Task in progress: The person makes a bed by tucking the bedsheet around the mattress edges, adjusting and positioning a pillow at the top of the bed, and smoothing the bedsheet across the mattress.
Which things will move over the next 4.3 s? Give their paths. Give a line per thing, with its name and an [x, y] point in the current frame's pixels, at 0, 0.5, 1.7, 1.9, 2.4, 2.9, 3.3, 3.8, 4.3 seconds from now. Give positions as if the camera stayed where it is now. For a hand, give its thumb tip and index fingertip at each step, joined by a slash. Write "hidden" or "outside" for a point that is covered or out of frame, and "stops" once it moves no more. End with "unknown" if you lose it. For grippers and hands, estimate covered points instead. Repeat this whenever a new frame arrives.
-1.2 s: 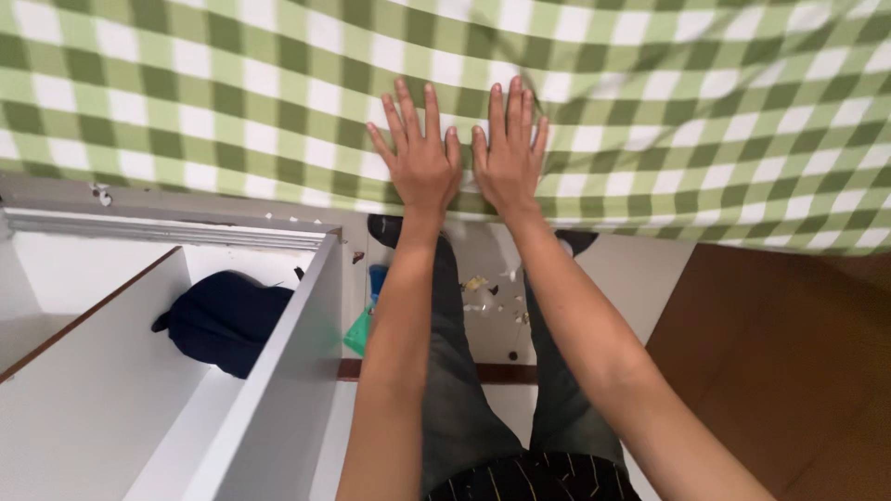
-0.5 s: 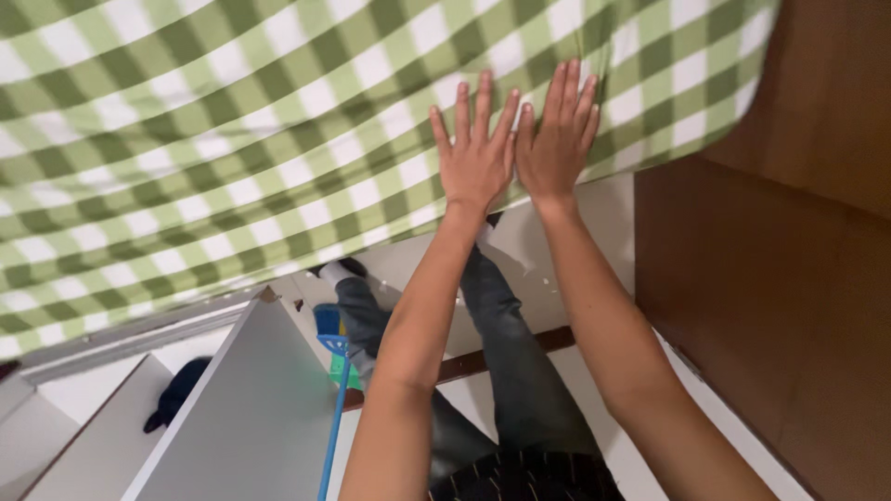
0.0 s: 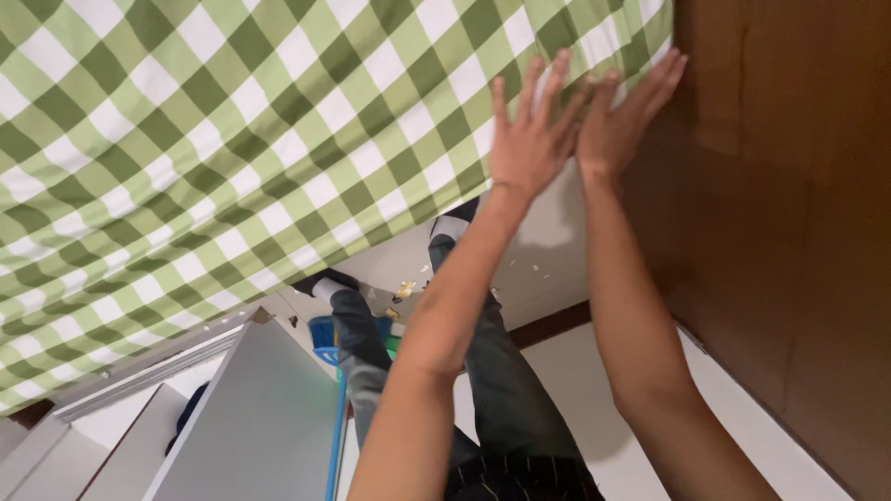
green and white checkered bedsheet: [292, 139] [16, 335] outside outside [49, 401] [112, 357] outside stops
left hand: [578, 118]/[590, 71] [524, 202]/[521, 157] [285, 268]/[282, 258] [301, 285]/[286, 272] [325, 257]/[305, 239] [328, 227]/[308, 211] [321, 310]/[291, 290] outside outside
right hand: [606, 76]/[666, 49] [587, 148]/[625, 132] [354, 242]/[341, 239] [367, 267]/[347, 251] [368, 246]/[367, 224] [343, 246]/[344, 219] [357, 278]/[351, 255] [344, 471]/[319, 442] outside

